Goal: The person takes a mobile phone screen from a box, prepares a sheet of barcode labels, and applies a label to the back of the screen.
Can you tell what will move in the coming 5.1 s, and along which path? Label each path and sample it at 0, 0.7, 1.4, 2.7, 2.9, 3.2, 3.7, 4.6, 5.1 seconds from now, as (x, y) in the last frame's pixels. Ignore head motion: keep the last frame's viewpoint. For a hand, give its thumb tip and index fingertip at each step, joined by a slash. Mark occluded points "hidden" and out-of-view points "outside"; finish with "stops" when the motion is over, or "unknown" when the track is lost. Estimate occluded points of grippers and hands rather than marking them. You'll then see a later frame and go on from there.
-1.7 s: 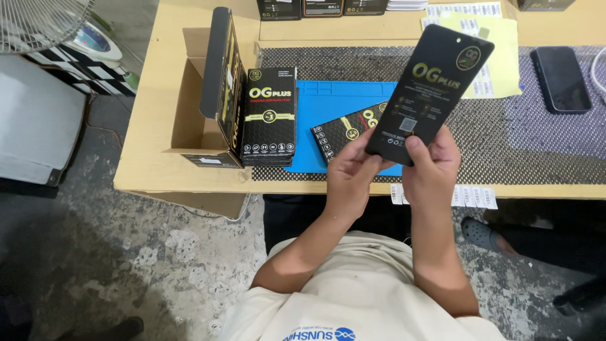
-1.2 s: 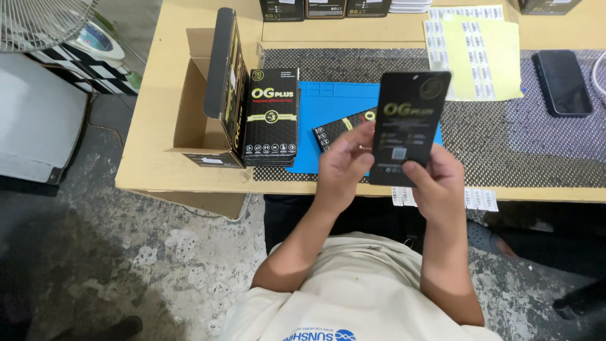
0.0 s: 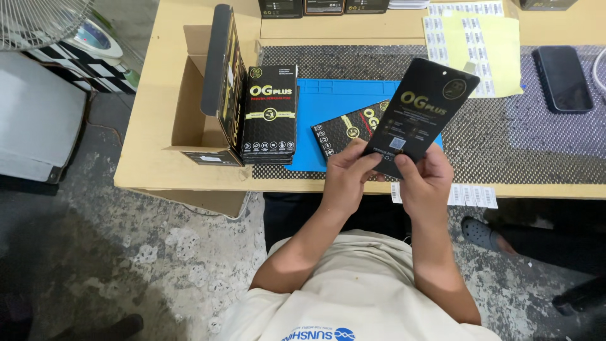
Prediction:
phone screen with yellow back and black OG Plus front: (420, 117) (371, 109) (349, 100) (371, 111) (371, 111) (371, 110) (370, 84) (370, 73) (365, 74)
left hand: (380, 155)/(381, 151) (374, 162)/(374, 122) (352, 188)/(355, 120) (368, 172)/(365, 126) (371, 171)/(364, 121) (362, 171)/(363, 127) (356, 138)/(382, 95) (357, 132)/(382, 88) (351, 137)/(378, 91)
right hand: (397, 157)/(407, 141) (360, 175)/(376, 138) (388, 205)/(391, 183) (371, 189)/(374, 177) (364, 193)/(372, 179) (372, 189)/(368, 184) (378, 173)/(377, 180) (386, 178)/(396, 183) (392, 186)/(388, 180)

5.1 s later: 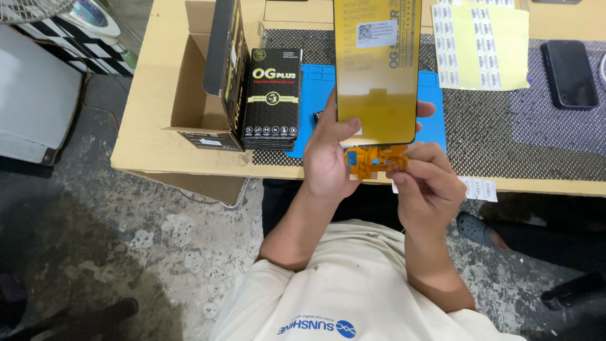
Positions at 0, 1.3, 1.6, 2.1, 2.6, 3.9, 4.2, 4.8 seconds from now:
phone screen with yellow back and black OG Plus front: (377, 55) (383, 88) (391, 97) (397, 96) (388, 111) (398, 174) (403, 155) (393, 103)
left hand: (361, 120)/(391, 73) (375, 143)/(371, 107) (383, 143)/(388, 110) (386, 150)/(391, 114) (375, 163)/(388, 119) (367, 205)/(394, 176) (374, 192)/(402, 154) (371, 149)/(381, 103)
right hand: (398, 174)/(394, 168) (370, 169)/(433, 121) (380, 166)/(433, 123) (405, 175)/(417, 146) (383, 174)/(391, 158) (412, 216)/(428, 131) (423, 177)/(447, 136) (384, 138)/(442, 78)

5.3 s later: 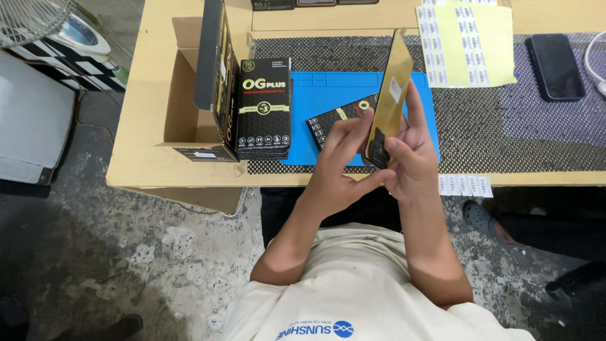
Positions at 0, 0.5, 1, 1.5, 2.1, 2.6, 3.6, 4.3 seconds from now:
phone screen with yellow back and black OG Plus front: (390, 99) (387, 103) (399, 119) (387, 154) (373, 173) (371, 164) (395, 105) (412, 92)
left hand: (390, 171)/(365, 111) (388, 181)/(388, 153) (398, 204)/(401, 194) (398, 203)/(401, 198) (380, 193)/(389, 192) (380, 180)/(384, 164) (369, 157)/(371, 144) (368, 160)/(369, 148)
right hand: (387, 140)/(409, 87) (388, 152)/(394, 90) (389, 173)/(395, 92) (384, 195)/(381, 110) (375, 198)/(367, 131) (377, 189)/(379, 132) (385, 149)/(423, 83) (395, 137)/(446, 77)

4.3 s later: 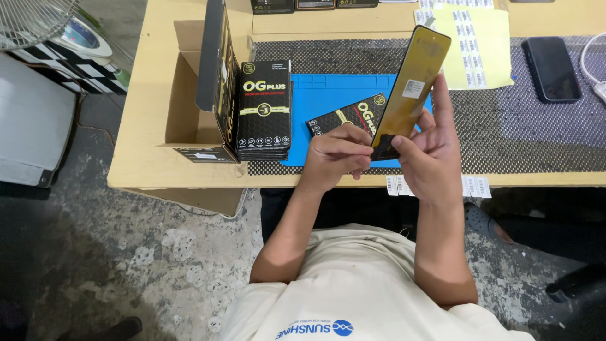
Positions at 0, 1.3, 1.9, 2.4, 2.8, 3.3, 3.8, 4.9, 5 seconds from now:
phone screen with yellow back and black OG Plus front: (411, 94) (354, 92) (356, 95) (355, 97) (371, 112) (363, 134) (364, 143) (350, 145) (351, 145)
small white barcode label: (486, 188) (486, 188) (486, 188) (486, 188) (486, 188) (486, 188) (475, 182) (496, 177) (510, 175)
left hand: (368, 161)/(368, 149) (341, 134)/(336, 93) (365, 146)/(348, 99) (361, 142)/(350, 101) (367, 161)/(356, 110) (348, 143)/(337, 115) (361, 141)/(364, 120) (346, 134)/(350, 119) (348, 134)/(356, 120)
right hand: (394, 139)/(444, 79) (354, 151)/(356, 148) (342, 149)/(353, 139) (353, 136)/(355, 134) (360, 103)/(361, 100) (349, 126)/(352, 126) (466, 186)/(473, 179) (502, 194)/(499, 186) (519, 192)/(512, 184)

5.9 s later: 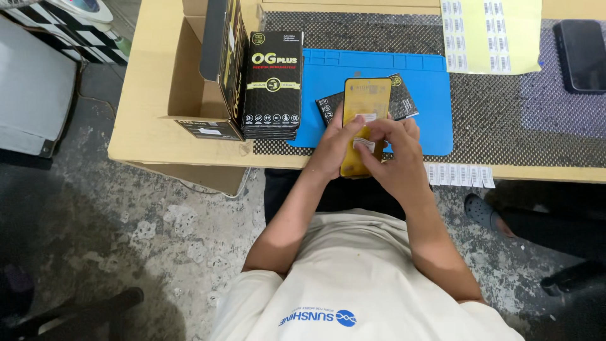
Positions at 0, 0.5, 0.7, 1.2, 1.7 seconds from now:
phone screen with yellow back and black OG Plus front: (365, 128) (365, 127) (362, 127) (364, 130) (348, 120)
small white barcode label: (365, 145) (365, 144) (362, 143) (363, 146) (352, 133)
left hand: (361, 118)/(361, 95) (362, 116)/(363, 96) (366, 116)/(369, 97) (359, 119)/(363, 102) (315, 100)/(353, 87)
right hand: (358, 144)/(371, 126) (358, 142)/(375, 125) (372, 138)/(407, 123) (359, 149)/(420, 99) (388, 171)/(399, 128)

